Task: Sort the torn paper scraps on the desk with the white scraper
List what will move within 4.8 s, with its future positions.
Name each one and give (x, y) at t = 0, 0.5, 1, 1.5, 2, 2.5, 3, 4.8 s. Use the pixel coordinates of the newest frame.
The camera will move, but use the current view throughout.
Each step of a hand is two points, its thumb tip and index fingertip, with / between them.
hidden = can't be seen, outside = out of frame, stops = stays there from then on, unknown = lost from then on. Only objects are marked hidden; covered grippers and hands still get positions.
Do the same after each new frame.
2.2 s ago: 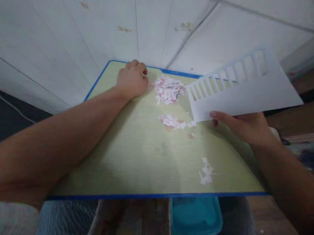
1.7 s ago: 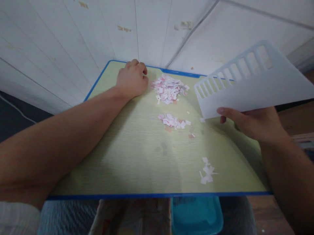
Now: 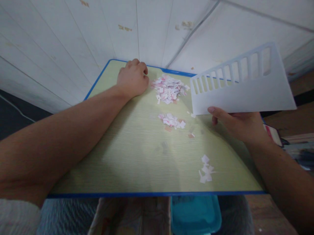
white slotted plastic scraper: (240, 87) (238, 106) (243, 90) (241, 94) (247, 87) (232, 96) (239, 98) hidden
right hand: (206, 109)/(217, 124) (219, 134)/(224, 133) (209, 114)/(221, 126) (206, 115)/(221, 126) (210, 109)/(221, 124) (199, 119)/(215, 132) (211, 122)/(223, 125) unknown

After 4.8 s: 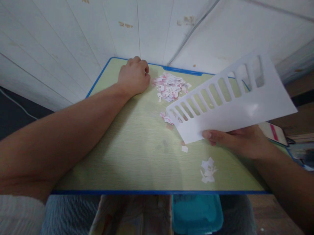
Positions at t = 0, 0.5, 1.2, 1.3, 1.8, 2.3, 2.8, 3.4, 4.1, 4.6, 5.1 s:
white slotted plastic scraper: hidden (233, 106) (255, 88) (261, 101) (225, 134) (203, 155) (181, 177) (264, 179) (238, 69) (186, 120) (207, 116)
small cluster of pink and white paper scraps: (168, 119) (168, 119) (168, 119) (168, 119) (168, 119) (168, 119) (168, 119) (168, 119) (168, 119) (175, 126) (183, 134)
left hand: (146, 74)/(150, 74) (145, 74)/(150, 74) (146, 74)/(151, 74) (147, 74)/(151, 73) (151, 74)/(153, 66) (158, 71)/(152, 65) (148, 75)/(150, 65) (148, 76)/(152, 67) (151, 74)/(149, 70) (146, 74)/(147, 70) (142, 73)/(143, 74)

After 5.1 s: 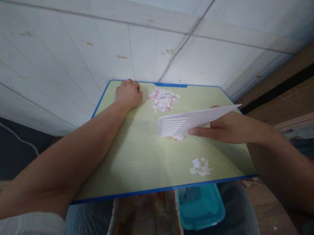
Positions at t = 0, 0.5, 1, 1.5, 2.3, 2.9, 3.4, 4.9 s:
white slotted plastic scraper: (194, 120) (190, 102) (183, 103) (183, 99) (174, 90) (170, 113) (211, 114) (193, 111)
left hand: (138, 90)/(138, 91) (139, 92)/(140, 89) (139, 92)/(141, 89) (141, 91)/(143, 89) (139, 91)/(139, 91) (129, 122)/(130, 113) (134, 133)/(133, 122) (134, 131)/(131, 123)
right hand: (188, 132)/(182, 133) (184, 120)/(184, 118) (175, 122)/(179, 125) (168, 117)/(169, 120) (164, 113)/(162, 111) (168, 130)/(165, 129) (193, 118)/(196, 113) (190, 115)/(191, 112)

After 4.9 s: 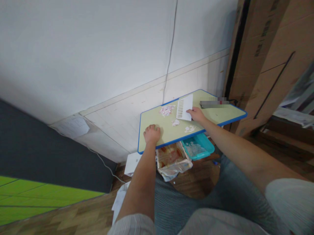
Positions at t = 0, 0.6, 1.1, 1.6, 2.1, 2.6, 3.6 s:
white slotted plastic scraper: (185, 108) (183, 111) (184, 111) (184, 111) (183, 112) (188, 106) (192, 93)
left hand: (157, 128)/(155, 126) (157, 128)/(155, 126) (157, 128)/(156, 126) (157, 128)/(155, 126) (157, 128)/(156, 126) (157, 128)/(156, 126) (159, 115)/(159, 113)
right hand: (183, 111)/(185, 109) (186, 115)/(185, 115) (186, 114)/(185, 115) (186, 114)/(185, 114) (186, 115)/(186, 115) (188, 109)/(188, 109) (178, 104)/(182, 108)

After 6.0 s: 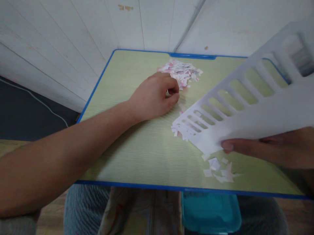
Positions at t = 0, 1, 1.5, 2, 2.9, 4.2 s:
white slotted plastic scraper: hidden (248, 107) (238, 110) (259, 100) (239, 153) (270, 66)

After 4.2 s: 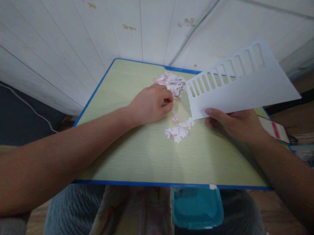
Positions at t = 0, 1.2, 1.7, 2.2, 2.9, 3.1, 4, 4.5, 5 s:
white slotted plastic scraper: (239, 86) (239, 90) (242, 86) (219, 93) (176, 95) (191, 105) (196, 100) (203, 98) (210, 97)
left hand: (172, 103)/(171, 107) (174, 110)/(177, 114) (164, 97)/(168, 100) (151, 83)/(156, 84) (138, 68)/(143, 70) (139, 69)/(145, 68) (140, 71)/(147, 70) stops
right hand: (203, 110)/(211, 124) (206, 115)/(217, 127) (210, 110)/(217, 119) (207, 115)/(213, 120) (166, 128)/(173, 129) (180, 131)/(187, 135) (184, 123)/(193, 139) (191, 121)/(198, 137) (195, 123)/(201, 137)

